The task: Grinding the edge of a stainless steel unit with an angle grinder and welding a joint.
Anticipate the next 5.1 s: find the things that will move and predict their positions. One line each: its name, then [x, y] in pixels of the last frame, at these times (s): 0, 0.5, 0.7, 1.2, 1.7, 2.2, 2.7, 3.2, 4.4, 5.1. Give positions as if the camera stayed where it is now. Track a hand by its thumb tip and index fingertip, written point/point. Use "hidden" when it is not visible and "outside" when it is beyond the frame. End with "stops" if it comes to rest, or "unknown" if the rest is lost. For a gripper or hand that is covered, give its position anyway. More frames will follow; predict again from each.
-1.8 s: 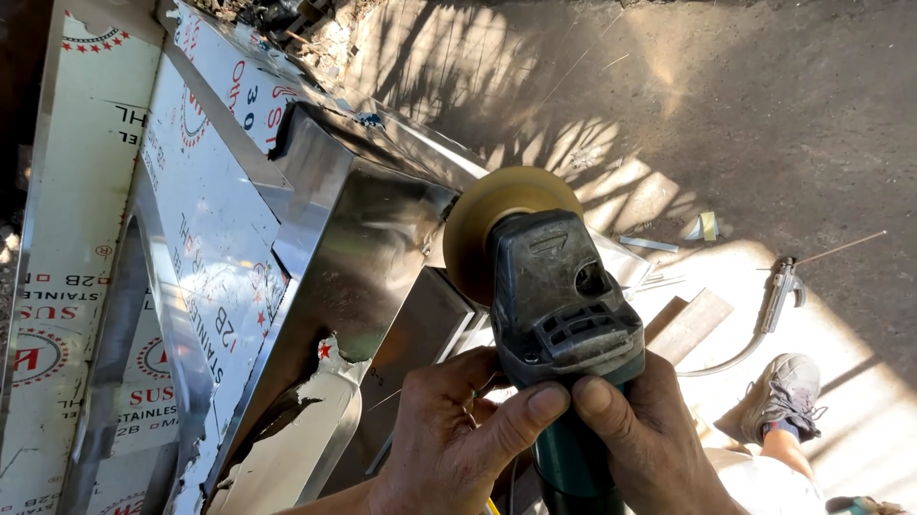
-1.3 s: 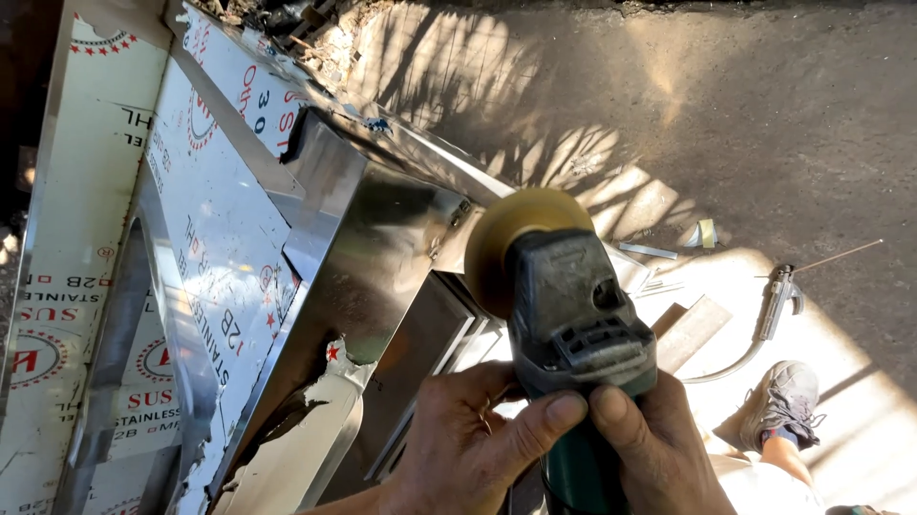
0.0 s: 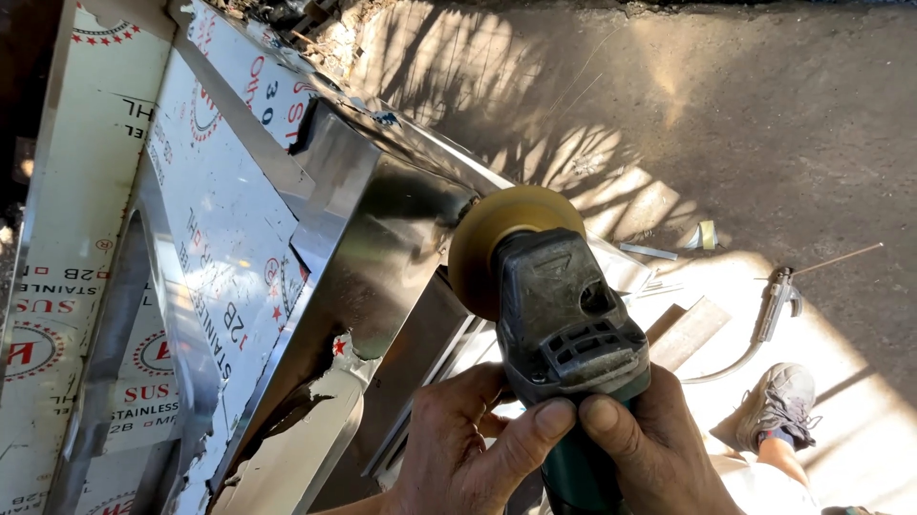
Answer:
teal angle grinder with yellow disc: [576, 369] [588, 378] [573, 376] [570, 380] [569, 374] [575, 380] [581, 378] [581, 375] [582, 375] [621, 377]
left hand: [550, 401]/[562, 388] [544, 408]/[571, 390] [527, 404]/[569, 382] [524, 412]/[568, 397] [524, 408]/[568, 397] [524, 417]/[576, 393] [529, 407]/[570, 403] [533, 407]/[576, 402] [531, 411]/[576, 412] [514, 408]/[578, 401]
right hand: [608, 395]/[598, 360] [609, 418]/[575, 357] [586, 409]/[562, 356] [588, 415]/[569, 351] [588, 414]/[566, 352] [599, 413]/[578, 354] [604, 401]/[577, 355] [596, 408]/[576, 353] [597, 409]/[576, 357] [680, 397]/[677, 353]

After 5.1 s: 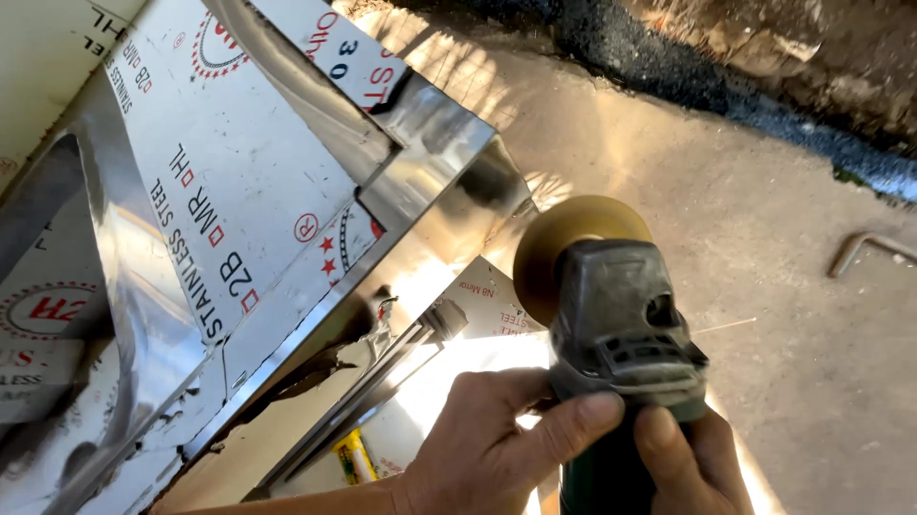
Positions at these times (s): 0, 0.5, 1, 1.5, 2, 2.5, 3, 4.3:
teal angle grinder with yellow disc: [625, 379] [624, 359] [624, 366] [627, 368] [625, 364] [629, 360] [624, 366] [618, 371]
left hand: [587, 380]/[596, 393] [582, 373]/[581, 426] [590, 385]/[577, 427] [590, 388]/[576, 429] [593, 378]/[584, 424] [593, 380]/[569, 434] [590, 384]/[576, 424] [589, 389]/[589, 412]
right hand: [662, 405]/[640, 373] [673, 392]/[654, 387] [676, 396]/[655, 389] [686, 396]/[660, 392] [688, 393]/[657, 387] [692, 390]/[657, 382] [682, 400]/[653, 389] [666, 413]/[643, 391]

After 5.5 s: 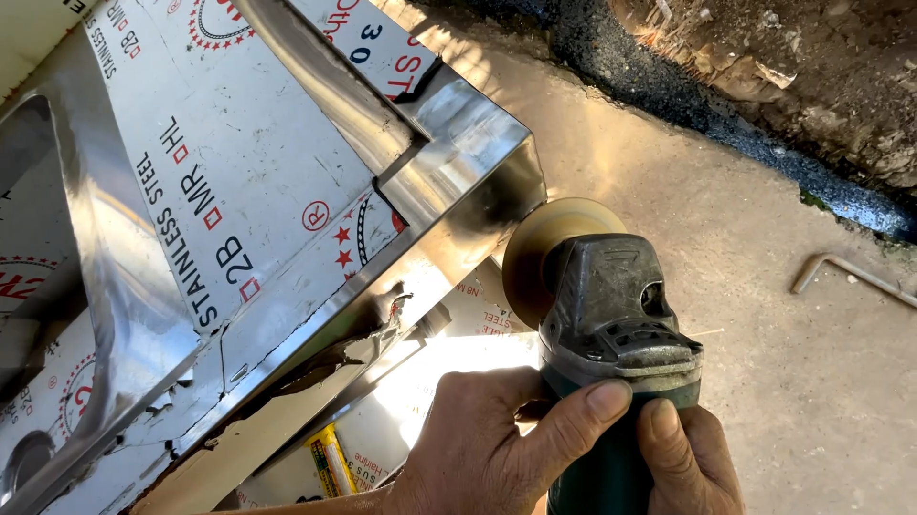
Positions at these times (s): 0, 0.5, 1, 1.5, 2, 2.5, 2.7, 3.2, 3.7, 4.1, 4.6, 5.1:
teal angle grinder with yellow disc: [619, 369] [615, 393] [598, 386] [594, 391] [602, 383] [603, 379] [599, 382] [593, 388] [568, 405] [568, 393] [562, 406] [557, 406]
left hand: [599, 444]/[621, 398] [600, 406]/[606, 407] [581, 407]/[592, 391] [573, 411]/[596, 378] [583, 405]/[593, 378] [585, 401]/[588, 388] [580, 403]/[589, 386] [574, 406]/[585, 383] [570, 425]/[565, 418] [562, 413]/[558, 400] [551, 417]/[550, 398] [551, 416]/[544, 399]
right hand: [678, 409]/[639, 405] [665, 426]/[634, 411] [653, 421]/[631, 393] [653, 426]/[631, 384] [663, 411]/[635, 383] [661, 417]/[636, 386] [660, 418]/[632, 383] [651, 420]/[628, 381] [597, 446]/[556, 394] [600, 431]/[546, 386] [596, 448]/[555, 387] [590, 450]/[557, 396]

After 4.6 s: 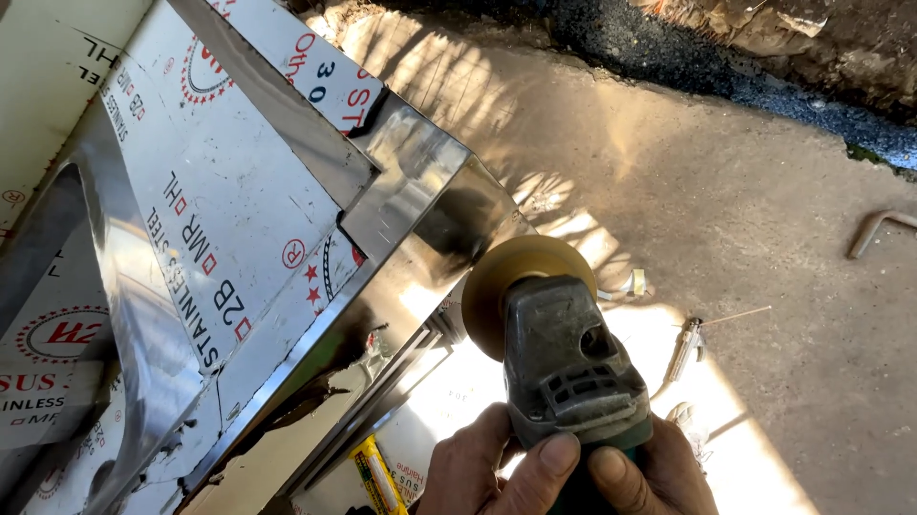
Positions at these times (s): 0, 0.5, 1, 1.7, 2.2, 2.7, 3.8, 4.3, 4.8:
teal angle grinder with yellow disc: [576, 412] [573, 411] [587, 396] [590, 406] [620, 395] [689, 402] [591, 377] stops
left hand: [553, 430]/[564, 405] [552, 429]/[559, 406] [565, 431]/[569, 405] [587, 429]/[588, 402] [624, 451]/[586, 408] unknown
right hand: [613, 454]/[577, 389] [612, 455]/[582, 397] [637, 440]/[618, 389] [624, 455]/[590, 394] [650, 430]/[613, 390] [687, 450]/[631, 394] [622, 398]/[565, 354] [626, 402]/[563, 361] [622, 399]/[568, 355]

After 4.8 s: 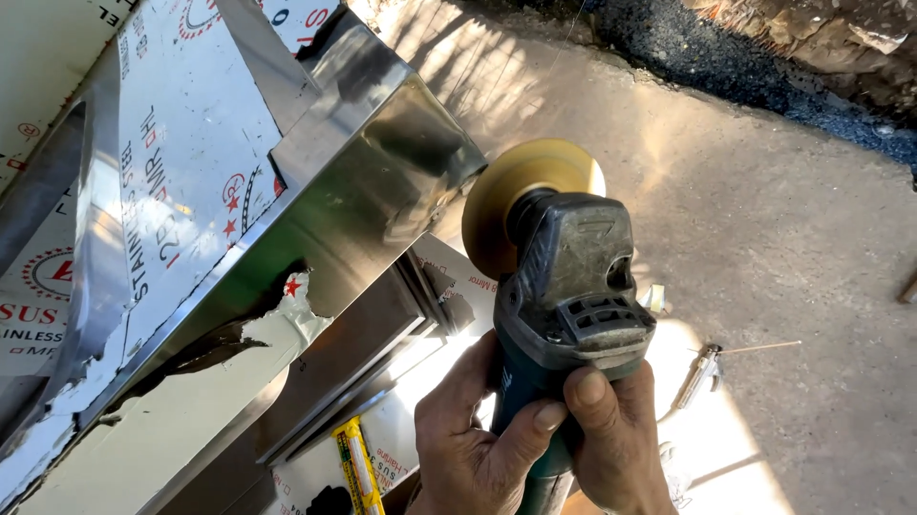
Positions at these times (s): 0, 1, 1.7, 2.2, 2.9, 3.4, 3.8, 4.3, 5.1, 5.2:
teal angle grinder with yellow disc: [573, 346] [582, 347] [590, 367] [582, 354] [583, 347] [592, 366] [581, 347] [575, 338] [576, 335] [578, 349]
left hand: [559, 405]/[529, 323] [561, 407]/[537, 325] [562, 427]/[546, 336] [550, 416]/[536, 332] [560, 413]/[552, 336] [571, 417]/[554, 344] [557, 406]/[545, 343] [546, 397]/[532, 335] [559, 400]/[539, 335] [566, 406]/[543, 338]
right hand: [600, 374]/[555, 333] [615, 380]/[591, 337] [643, 401]/[614, 350] [634, 384]/[607, 338] [632, 377]/[600, 346] [626, 386]/[583, 360] [611, 374]/[583, 358] [603, 366]/[565, 354] [610, 360]/[588, 370] [612, 371]/[582, 375]

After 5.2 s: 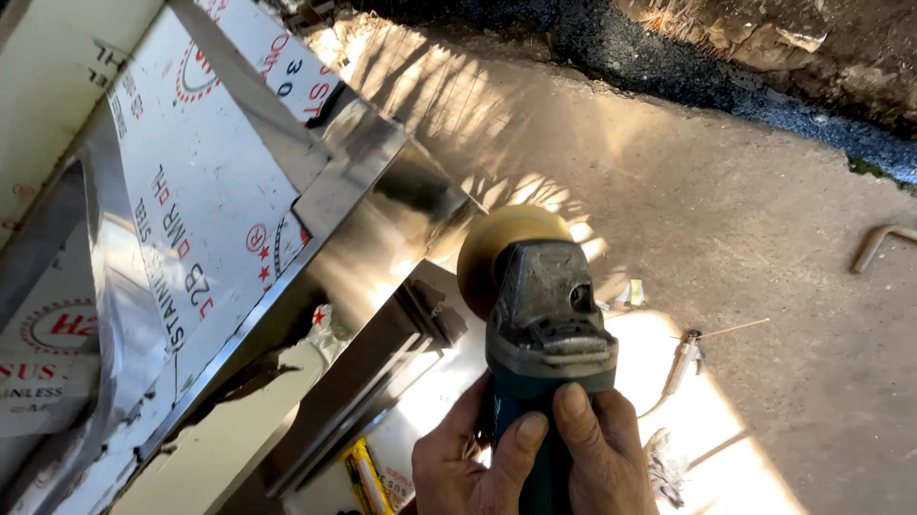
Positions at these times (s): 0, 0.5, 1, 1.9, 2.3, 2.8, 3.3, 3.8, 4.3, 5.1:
teal angle grinder with yellow disc: [549, 360] [648, 393] outside [353, 468] [324, 465] [351, 431] [365, 450] [373, 442] [496, 452] [496, 452]
welding electrode holder with rod: [682, 362] [682, 362] [682, 362] [682, 362] [765, 369] [874, 354] outside outside [797, 490] [793, 486]
left hand: [534, 417]/[514, 354] [567, 459]/[515, 374] outside [383, 464]/[326, 500] [346, 481]/[298, 485] [364, 442]/[321, 478] [387, 452]/[339, 485] [397, 452]/[344, 486] [661, 498]/[658, 502] [664, 496]/[664, 500]
right hand: [582, 378]/[562, 381] [613, 458]/[585, 385] outside [689, 452]/[688, 463] [694, 434]/[710, 443] [764, 447]/[769, 459] outside [728, 513]/[702, 514] [684, 503]/[657, 514] [684, 496]/[655, 508]

